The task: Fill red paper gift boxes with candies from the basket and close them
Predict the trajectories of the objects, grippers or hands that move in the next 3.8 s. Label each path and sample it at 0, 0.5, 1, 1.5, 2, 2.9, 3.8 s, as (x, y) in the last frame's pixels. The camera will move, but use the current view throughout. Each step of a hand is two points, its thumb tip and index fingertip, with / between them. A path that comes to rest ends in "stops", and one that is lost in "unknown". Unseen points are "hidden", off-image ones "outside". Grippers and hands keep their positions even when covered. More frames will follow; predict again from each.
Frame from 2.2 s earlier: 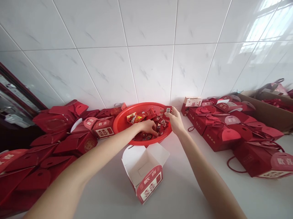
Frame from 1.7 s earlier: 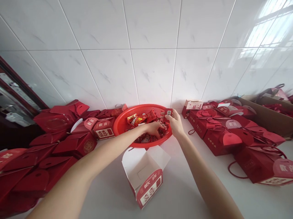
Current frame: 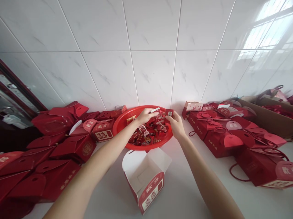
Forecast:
bunch of red wrapped candies: (169, 114) (162, 115) (161, 113) (164, 115) stops
left hand: (161, 114)/(158, 115) (162, 115)/(160, 112) (160, 115)/(160, 110) (159, 109)/(161, 115) (154, 131)/(160, 129) (160, 134)/(158, 133) (159, 108)/(159, 109)
right hand: (166, 115)/(165, 113) (159, 117)/(155, 112) (160, 116)/(160, 111) (163, 115)/(164, 113) (169, 114)/(169, 115) (167, 114)/(167, 114) (166, 112)/(166, 112)

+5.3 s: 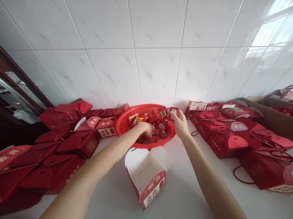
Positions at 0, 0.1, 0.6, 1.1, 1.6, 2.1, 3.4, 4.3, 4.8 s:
red paper gift box: (148, 178) (148, 178) (148, 178) (148, 178) (148, 178) (148, 178) (160, 167) stops
bunch of red wrapped candies: (168, 113) (168, 113) (169, 113) (169, 113) (170, 111) (170, 114) (156, 172) stops
small red wrapped candy: hidden hidden hidden hidden (153, 112) (150, 156) hidden hidden hidden
left hand: (156, 139)/(152, 134) (155, 139)/(151, 133) (152, 127)/(156, 125) unknown
right hand: (169, 110)/(174, 114) (170, 110)/(173, 114) (170, 110)/(173, 113) (170, 110)/(173, 113) (173, 109)/(174, 111) (173, 109)/(173, 110) (162, 173)/(163, 174) (164, 164)/(156, 169) (161, 170)/(151, 167)

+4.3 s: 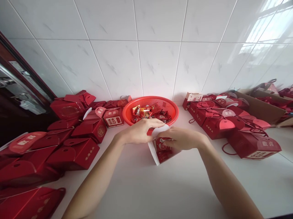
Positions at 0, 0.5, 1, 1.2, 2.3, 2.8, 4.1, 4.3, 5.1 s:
red paper gift box: (164, 147) (164, 146) (164, 148) (169, 153) (167, 144) (165, 140) (165, 153) (164, 153) (174, 146)
bunch of red wrapped candies: (163, 145) (162, 145) (164, 153) (165, 156) (162, 142) (162, 142) hidden hidden hidden
left hand: (158, 136)/(169, 127) (158, 136)/(169, 128) (156, 137)/(168, 126) (161, 137)/(169, 128) (157, 134)/(167, 126) (160, 128)/(164, 123) (171, 142)/(161, 141) (168, 144)/(161, 145) (173, 139)/(176, 131)

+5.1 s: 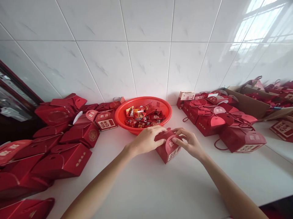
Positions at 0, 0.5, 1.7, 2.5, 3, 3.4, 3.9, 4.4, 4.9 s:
red paper gift box: (168, 146) (169, 145) (172, 143) (173, 143) (175, 143) (177, 144) stops
left hand: (166, 139)/(169, 131) (169, 145)/(171, 134) (173, 148)/(173, 131) (173, 148)/(174, 132) (177, 151)/(175, 130) (178, 153)/(175, 131) (178, 154)/(177, 133) (180, 155)/(180, 133) (181, 155)/(180, 135)
right hand: (172, 137)/(176, 140) (173, 136)/(170, 133) (174, 139)/(170, 131) (173, 134)/(173, 139) (176, 137)/(177, 137) (178, 139)/(177, 139) (180, 138)/(180, 142) (181, 140)/(180, 140) (183, 138)/(180, 139)

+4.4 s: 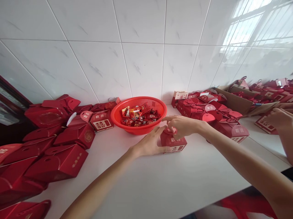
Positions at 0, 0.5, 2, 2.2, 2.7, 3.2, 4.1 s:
left hand: (175, 150)/(174, 130) (176, 150)/(174, 132) (171, 148)/(172, 130) (171, 147)/(173, 131) (170, 138)/(170, 134) (167, 136)/(168, 135) (167, 136)/(168, 136)
right hand: (175, 136)/(174, 137) (177, 134)/(175, 136) (170, 139)/(172, 128) stops

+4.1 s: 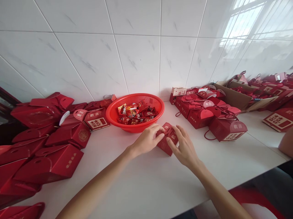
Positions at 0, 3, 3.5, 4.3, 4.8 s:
red paper gift box: (167, 139) (246, 120) stops
red paper gift box: (24, 212) (24, 212) outside (100, 186) (151, 148)
left hand: (164, 134)/(166, 133) (126, 111)/(128, 110) outside (89, 180)/(77, 183) (152, 140)/(148, 140)
right hand: (169, 137)/(170, 126) (165, 145)/(159, 142) (161, 154)/(155, 156) (160, 151)/(156, 152) (162, 147)/(158, 135)

